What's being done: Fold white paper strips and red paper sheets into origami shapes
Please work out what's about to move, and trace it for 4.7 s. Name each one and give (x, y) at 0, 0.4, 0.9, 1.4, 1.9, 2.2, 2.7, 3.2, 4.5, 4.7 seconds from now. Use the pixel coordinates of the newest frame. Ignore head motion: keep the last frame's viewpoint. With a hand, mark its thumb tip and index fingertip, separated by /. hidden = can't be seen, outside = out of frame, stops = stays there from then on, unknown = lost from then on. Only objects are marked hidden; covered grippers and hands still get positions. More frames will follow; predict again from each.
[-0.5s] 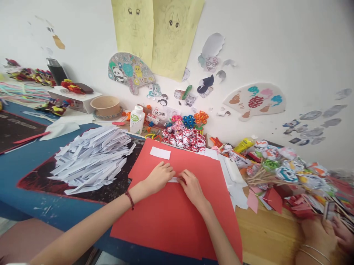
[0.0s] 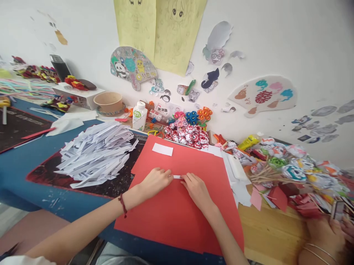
folded white paper strip: (177, 177) (175, 175) (176, 184) (178, 177) (181, 171) (180, 172) (179, 174) hidden hidden hidden
left hand: (166, 179)/(167, 181) (169, 177)/(167, 178) (175, 184)/(167, 188) (170, 177)/(165, 181) (174, 178)/(172, 179) (175, 178)/(174, 182) (173, 179)/(172, 181) (121, 141)/(111, 129) (137, 147)/(139, 150) (138, 147)/(140, 150)
right hand: (183, 180)/(181, 180) (180, 176)/(176, 179) (183, 182)/(176, 188) (188, 177)/(183, 177) (183, 169)/(179, 169) (181, 170)/(179, 173) (181, 171)/(179, 174) (183, 171)/(180, 170) (168, 152)/(170, 148) (167, 152)/(169, 148)

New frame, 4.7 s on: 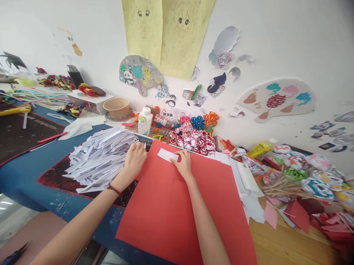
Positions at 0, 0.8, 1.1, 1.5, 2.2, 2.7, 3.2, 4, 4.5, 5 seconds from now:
folded white paper strip: (145, 146) (143, 152) (144, 151) (147, 148) (108, 134) (104, 133) hidden hidden hidden hidden
folded white paper strip: hidden hidden hidden hidden hidden (110, 184) (114, 182) (104, 137) (106, 132) hidden
left hand: (142, 153)/(145, 156) (116, 126)/(111, 130) (141, 148)/(138, 152) (146, 156)/(144, 157) (105, 134)/(98, 135) (100, 137)/(96, 134) (117, 182)/(106, 181) (99, 144)/(89, 139) (103, 135)/(93, 132) (90, 139)/(82, 135)

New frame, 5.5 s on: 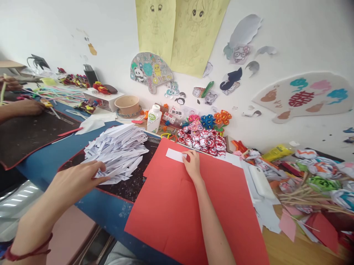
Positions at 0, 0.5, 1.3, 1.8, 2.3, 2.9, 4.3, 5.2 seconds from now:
folded white paper strip: (111, 175) (111, 174) hidden hidden (116, 155) hidden hidden hidden

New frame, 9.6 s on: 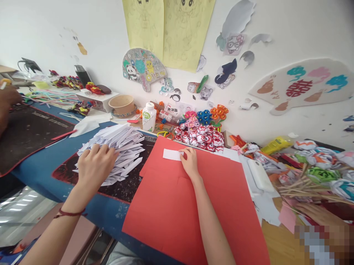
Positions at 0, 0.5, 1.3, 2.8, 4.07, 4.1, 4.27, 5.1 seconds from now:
folded white paper strip: (133, 165) (133, 165) (133, 165) (135, 165) (140, 165) (141, 165) (142, 161) (129, 150)
left hand: (117, 154)/(118, 160) (116, 154)/(115, 160) (118, 155)/(119, 157) (132, 169)/(127, 170) (132, 169)/(131, 170) (131, 169)/(132, 170) (132, 169)/(134, 167) (122, 152)/(124, 159)
right hand: (182, 154)/(178, 152) (182, 154)/(178, 152) (183, 154)/(178, 152) (183, 154)/(178, 152) (148, 155)/(148, 154) (146, 155)/(146, 154) (144, 157)/(146, 156) (136, 142)/(138, 146)

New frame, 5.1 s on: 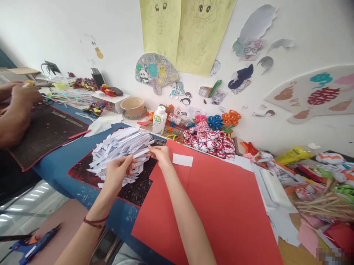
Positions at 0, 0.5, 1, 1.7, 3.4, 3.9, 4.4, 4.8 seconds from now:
folded white paper strip: (101, 185) (101, 185) (101, 185) (101, 185) (112, 184) (115, 185) (135, 159) (144, 139)
left hand: (135, 156)/(135, 162) (132, 154)/(134, 159) (131, 154)/(133, 159) (131, 152)/(133, 160) (114, 184)/(114, 178) (109, 186)/(112, 188) (134, 167)/(131, 168) (141, 149)/(140, 152)
right hand: (147, 145)/(149, 149) (145, 145)/(147, 147) (150, 142)/(150, 143) (148, 142)/(149, 143) (178, 158)/(174, 158) (177, 158)/(174, 159) (171, 161)/(169, 162) (172, 162)/(168, 163)

